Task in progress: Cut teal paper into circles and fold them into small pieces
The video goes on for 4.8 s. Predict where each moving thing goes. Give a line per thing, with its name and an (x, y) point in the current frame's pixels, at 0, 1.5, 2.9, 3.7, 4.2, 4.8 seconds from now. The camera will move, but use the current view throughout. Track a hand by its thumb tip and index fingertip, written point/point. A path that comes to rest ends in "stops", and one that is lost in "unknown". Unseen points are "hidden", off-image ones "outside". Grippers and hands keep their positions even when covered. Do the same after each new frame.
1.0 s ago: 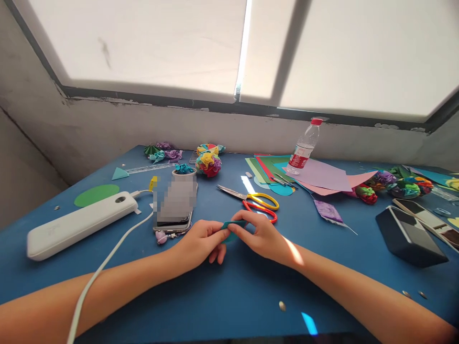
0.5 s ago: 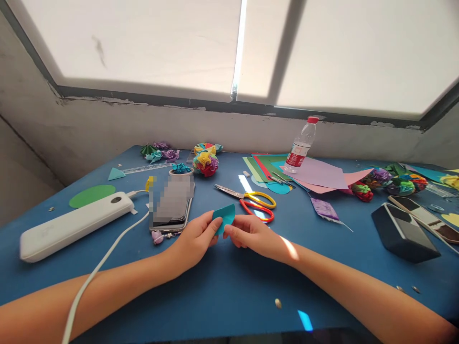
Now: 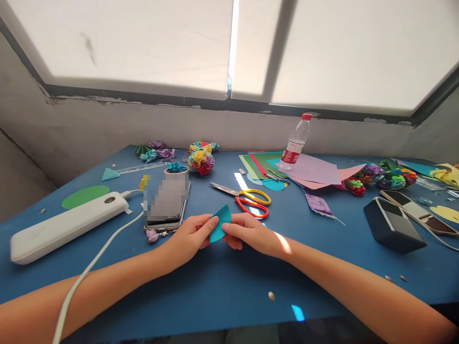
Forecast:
folded teal paper piece: (220, 224) (215, 223) (227, 248) (223, 224) (223, 225) (220, 216)
left hand: (223, 219)/(215, 238) (215, 215)/(209, 235) (227, 240)/(225, 254) (227, 226)/(216, 246) (223, 223)/(209, 237) (219, 222)/(208, 236)
right hand: (221, 227)/(229, 241) (230, 229)/(211, 212) (218, 232)/(238, 245) (218, 229)/(237, 237) (218, 228)/(245, 232) (224, 223)/(228, 219)

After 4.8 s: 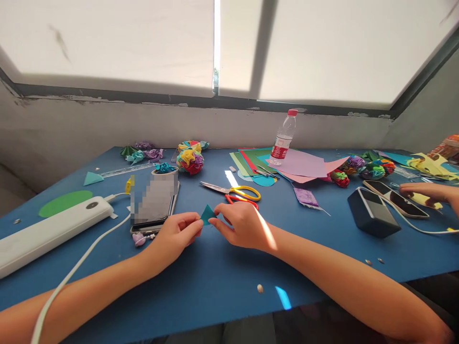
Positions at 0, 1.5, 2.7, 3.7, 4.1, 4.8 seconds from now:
teal paper circle: (264, 180) (258, 179) (189, 215) (200, 221) (200, 223) (202, 240)
left hand: (206, 221)/(196, 235) (207, 244)/(208, 247) (206, 219)/(206, 200) (206, 219)/(209, 230) (206, 222)/(206, 234) (204, 233)/(197, 248)
right hand: (211, 222)/(216, 218) (257, 189)/(259, 182) (216, 217)/(217, 216) (214, 210)/(222, 215) (213, 211)/(221, 217) (212, 227)/(227, 233)

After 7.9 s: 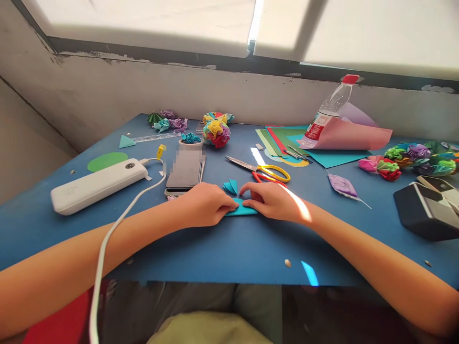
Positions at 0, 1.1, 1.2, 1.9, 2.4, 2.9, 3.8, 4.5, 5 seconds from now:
right hand: (248, 202)/(242, 198) (250, 226)/(236, 228) (252, 224)/(241, 229) (254, 204)/(252, 207) (247, 199)/(249, 199) (259, 198)/(258, 201) (259, 203)/(259, 206) (257, 207)/(261, 207) (261, 203)/(262, 203)

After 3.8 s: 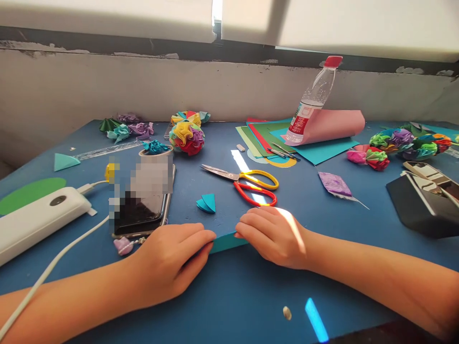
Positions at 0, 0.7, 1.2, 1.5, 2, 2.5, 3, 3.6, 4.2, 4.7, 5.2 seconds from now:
teal paper circle: (227, 243) (226, 235) (222, 233) (222, 230) (228, 225) (228, 229) (225, 223) stops
left hand: (205, 245)/(214, 243) (202, 239)/(209, 239) (199, 235)/(208, 230) (197, 242)/(212, 233) (203, 239)/(212, 237) (210, 250)/(227, 244) (201, 243)/(218, 241) (202, 245)/(223, 237) (207, 270)/(229, 256) (209, 266)/(231, 254) (209, 267)/(230, 255)
right hand: (241, 234)/(242, 236) (239, 238)/(244, 237) (243, 233)/(244, 233) (245, 233)/(242, 230) (248, 243)/(239, 240) (240, 251)/(250, 250) (239, 240)/(238, 242) (242, 233)/(231, 233) (241, 230)/(232, 229) (239, 247)/(244, 238) (242, 243)/(239, 235)

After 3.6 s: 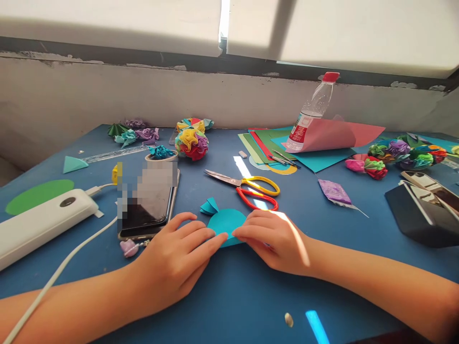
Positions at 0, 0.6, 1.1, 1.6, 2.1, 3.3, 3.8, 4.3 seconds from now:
left hand: (207, 248)/(227, 241) (212, 274)/(234, 260) (214, 269)/(235, 258) (214, 270)/(235, 259) (215, 269)/(234, 258) (215, 276)/(233, 261) (218, 277)/(219, 271) unknown
right hand: (246, 237)/(235, 238) (245, 235)/(236, 234) (243, 251)/(247, 243) (245, 248)/(242, 240) (243, 250)/(243, 240) (242, 271)/(243, 253) (243, 256)/(264, 261) (242, 246)/(234, 244)

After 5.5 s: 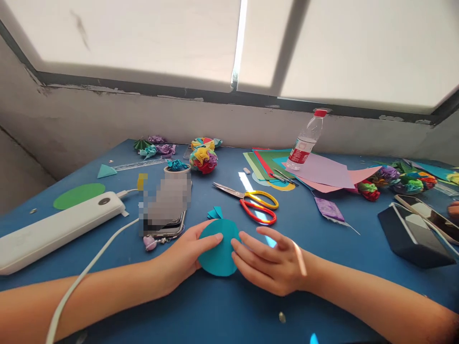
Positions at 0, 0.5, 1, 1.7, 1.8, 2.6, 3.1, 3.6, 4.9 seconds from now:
teal paper circle: (221, 247) (220, 248) (222, 250) (228, 244) (228, 244) (231, 248) (232, 251) (234, 263) (233, 238)
left hand: (230, 234)/(233, 226) (232, 241)/(231, 238) (231, 244)/(236, 235) (238, 253)/(246, 241) (236, 250)/(247, 242) (232, 240)/(236, 265) (231, 243)/(224, 273) (238, 275)/(237, 287) (229, 232)/(226, 239)
right hand: (245, 267)/(238, 259) (244, 272)/(235, 263) (246, 270)/(241, 263) (245, 246)/(240, 232) (244, 245)/(240, 229) (247, 245)/(244, 248) (241, 259)/(241, 260) (237, 273)/(238, 285) (246, 237)/(245, 251)

